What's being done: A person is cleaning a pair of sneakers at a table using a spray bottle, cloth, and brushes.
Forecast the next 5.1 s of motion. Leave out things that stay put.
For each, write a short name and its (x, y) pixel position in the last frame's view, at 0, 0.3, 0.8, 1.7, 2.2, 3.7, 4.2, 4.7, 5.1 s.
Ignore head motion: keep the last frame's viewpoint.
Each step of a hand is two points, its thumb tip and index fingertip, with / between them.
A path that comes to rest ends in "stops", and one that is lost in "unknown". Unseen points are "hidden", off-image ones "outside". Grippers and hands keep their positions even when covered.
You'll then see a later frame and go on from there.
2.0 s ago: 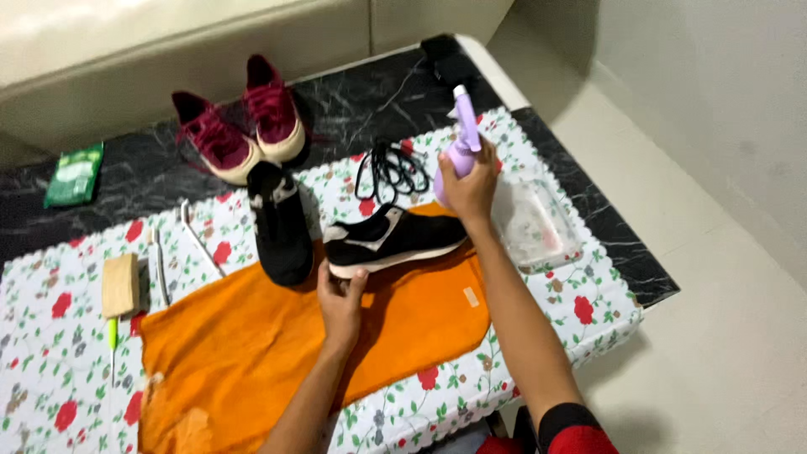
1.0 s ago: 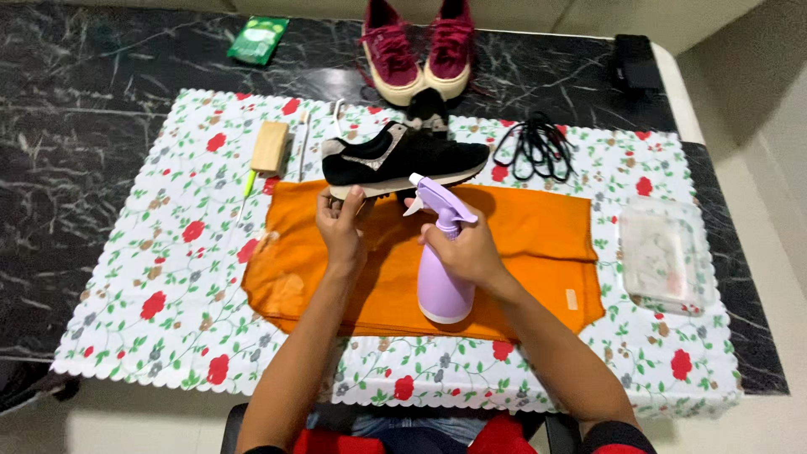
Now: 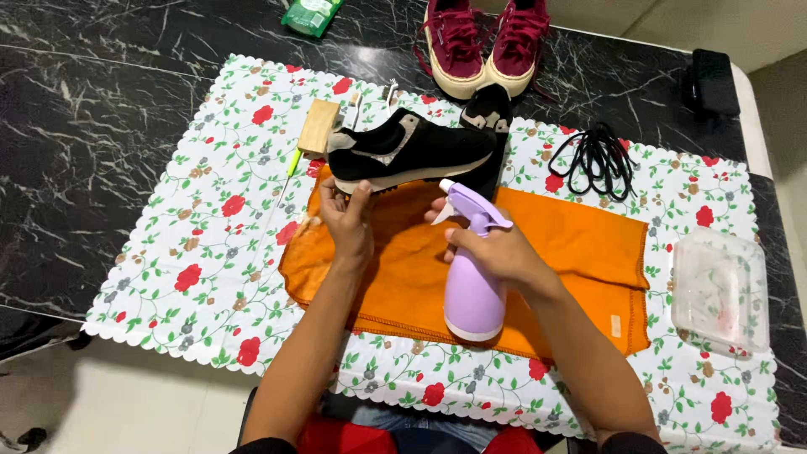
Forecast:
black sneaker with white sole: (409, 150) (406, 151) (397, 152) (407, 163) (389, 147) (424, 149) (429, 152) stops
purple spray bottle: (474, 275) (477, 270) (452, 285) (484, 281) (492, 286) (508, 299) (490, 301) (474, 295) (507, 286)
left hand: (363, 181)/(345, 178) (361, 182)/(343, 178) (369, 186)/(334, 178) (357, 187)/(332, 174) (336, 175)/(328, 179) (375, 182)/(367, 184) (382, 184)/(380, 175) (355, 185)/(368, 168) (395, 185)/(374, 175)
right hand: (444, 239)/(428, 206) (451, 222)/(446, 194) (410, 253)/(400, 226) (451, 223)/(442, 217) (467, 221)/(458, 228) (468, 229)/(452, 227) (453, 231)/(448, 245) (421, 245)/(416, 236) (478, 212)/(471, 216)

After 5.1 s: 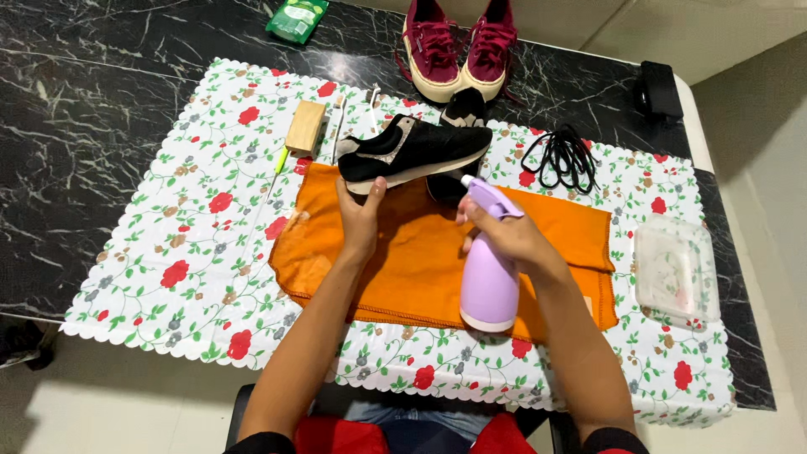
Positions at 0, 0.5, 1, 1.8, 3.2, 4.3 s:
black sneaker with white sole: (412, 151) (409, 150) (396, 155) (385, 178) (385, 203) (383, 200)
purple spray bottle: (490, 265) (498, 263) (503, 278) (534, 285) (491, 292) (506, 298)
left hand: (383, 178)/(362, 170) (378, 173)/(360, 168) (347, 166)/(338, 161) (321, 171)/(339, 176) (384, 191)/(377, 171) (374, 170)/(376, 165)
right hand: (462, 197)/(455, 203) (477, 194)/(466, 199) (470, 217)/(459, 216) (482, 244)/(491, 259) (448, 225)/(434, 245) (444, 259)/(450, 275)

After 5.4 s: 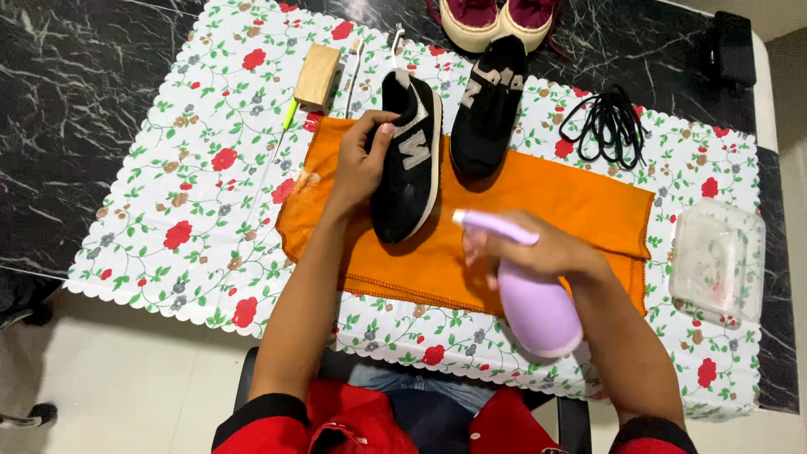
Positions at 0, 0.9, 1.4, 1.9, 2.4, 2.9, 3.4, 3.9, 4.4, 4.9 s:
black sneaker with white sole: (407, 159) (410, 157) (405, 156) (403, 153) (408, 121) (435, 106) (432, 134) (421, 131) (437, 129) (411, 130)
purple spray bottle: (533, 293) (535, 286) (523, 287) (511, 310) (525, 289) (532, 281) (550, 298) (541, 304) (527, 284) (514, 279)
left hand: (385, 122)/(399, 119) (382, 127)/(396, 126) (372, 121)/(383, 131) (368, 114)/(373, 127) (395, 123)/(380, 100) (438, 141)/(423, 152) (424, 154)/(419, 166) (458, 199)/(429, 172) (427, 166)/(421, 174) (394, 135)/(380, 150)
right hand: (474, 227)/(465, 246) (476, 221)/(470, 239) (482, 214)/(472, 231) (445, 267)/(447, 283) (492, 227)/(474, 225) (515, 217)/(490, 206) (502, 249)/(504, 260) (491, 234)/(488, 250) (502, 206)/(482, 218) (478, 209)/(467, 224)

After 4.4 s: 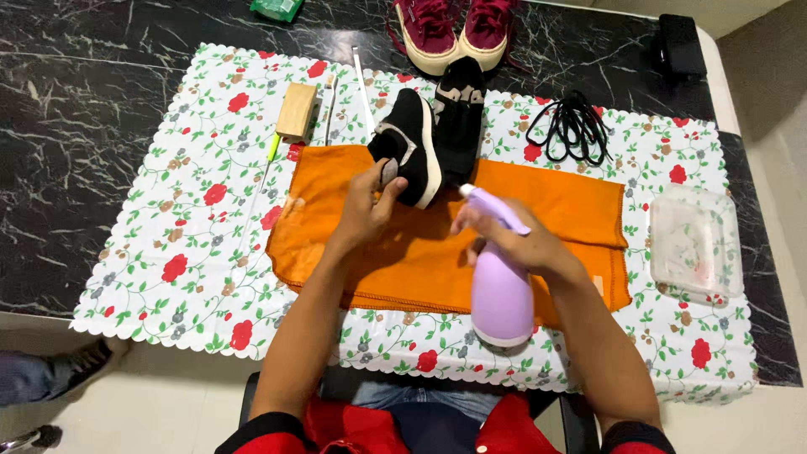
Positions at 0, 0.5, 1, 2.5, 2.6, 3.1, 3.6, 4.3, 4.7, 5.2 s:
black sneaker with white sole: (407, 146) (385, 149) (387, 152) (393, 165) (395, 169) (397, 173) (403, 178) (409, 182) (410, 173) (366, 129)
purple spray bottle: (502, 277) (490, 274) (495, 284) (503, 267) (510, 281) (527, 274) (534, 266) (542, 281) (532, 289) (589, 224)
left hand: (402, 180)/(398, 188) (369, 156)/(359, 171) (370, 158)/(352, 178) (334, 156)/(335, 162) (335, 152)/(339, 163) (338, 156)/(347, 164) (341, 159)/(350, 164) (344, 164)/(361, 161) (347, 163)/(365, 156) (307, 153)/(325, 144)
right hand: (469, 207)/(455, 221) (447, 212)/(442, 229) (436, 228)/(434, 245) (461, 203)/(456, 211) (454, 221)/(452, 233) (484, 212)/(481, 226) (507, 198)/(494, 206) (513, 207)/(499, 224) (494, 216)/(486, 231) (598, 166)/(591, 164)

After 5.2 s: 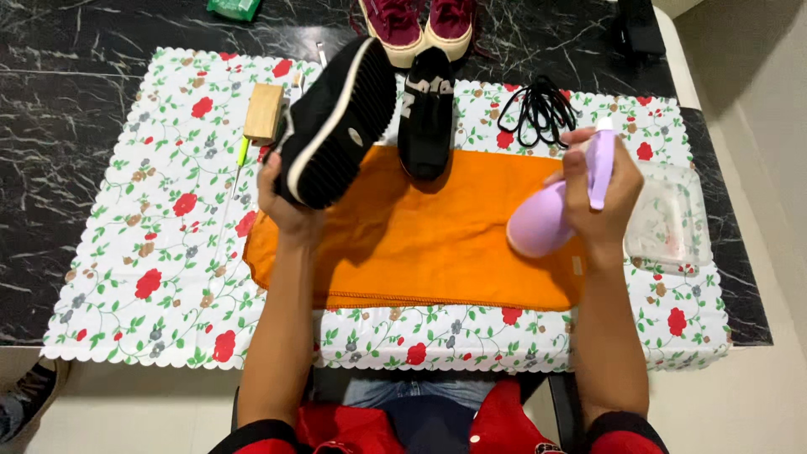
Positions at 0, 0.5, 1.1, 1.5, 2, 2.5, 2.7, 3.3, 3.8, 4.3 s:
black sneaker with white sole: (334, 124) (373, 155) (415, 194) (423, 178) (478, 173) (469, 166) (468, 165) (471, 155) (470, 152) (462, 155)
purple spray bottle: (561, 204) (578, 185) stops
left hand: (275, 152)/(293, 141) (297, 147)/(313, 152) (352, 165)/(370, 166) (354, 151)/(398, 152) (444, 206)/(441, 175) (461, 228)/(448, 175) (454, 223)/(443, 173) (447, 211)/(437, 166) (447, 213)/(445, 181) (452, 225)/(436, 169)
right hand: (564, 146)/(558, 145) (578, 144)/(626, 120) (418, 228)/(408, 199) (439, 218)/(454, 175) (512, 177)/(494, 173) (483, 193)/(486, 160) (467, 208)/(491, 157) (455, 224)/(488, 159) (460, 212)/(484, 164) (488, 193)/(526, 128)

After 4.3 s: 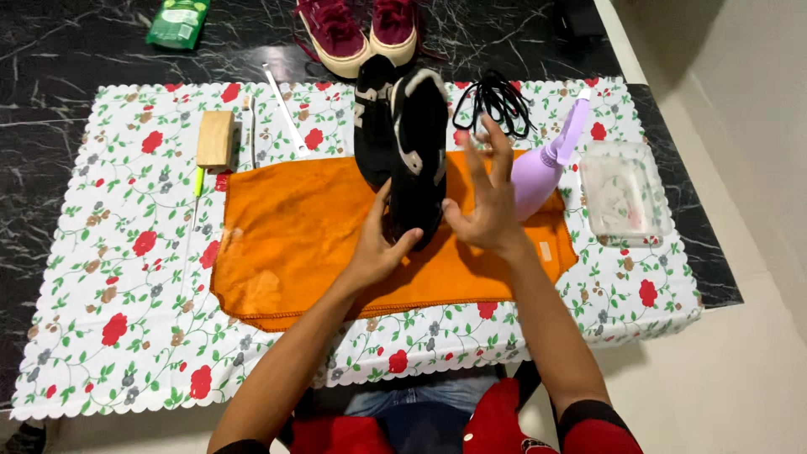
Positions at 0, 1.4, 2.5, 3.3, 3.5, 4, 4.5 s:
black sneaker with white sole: (417, 158) (342, 187) (312, 107) (336, 93) (309, 103) (354, 74) (351, 83)
orange cloth: (388, 237) (406, 229) (404, 232) (403, 229) (406, 234) stops
left hand: (418, 228)/(394, 174) (262, 182)/(232, 187) (314, 182)/(303, 169) (254, 186)/(255, 171) (283, 184)/(285, 167) (295, 193)/(302, 177) (288, 189)/(294, 173)
right hand: (446, 193)/(470, 125) (360, 213)/(355, 172) (331, 135)/(352, 115) (319, 146)/(355, 105) (295, 166)/(340, 116) (335, 115)/(372, 91) (339, 109)/(371, 95)

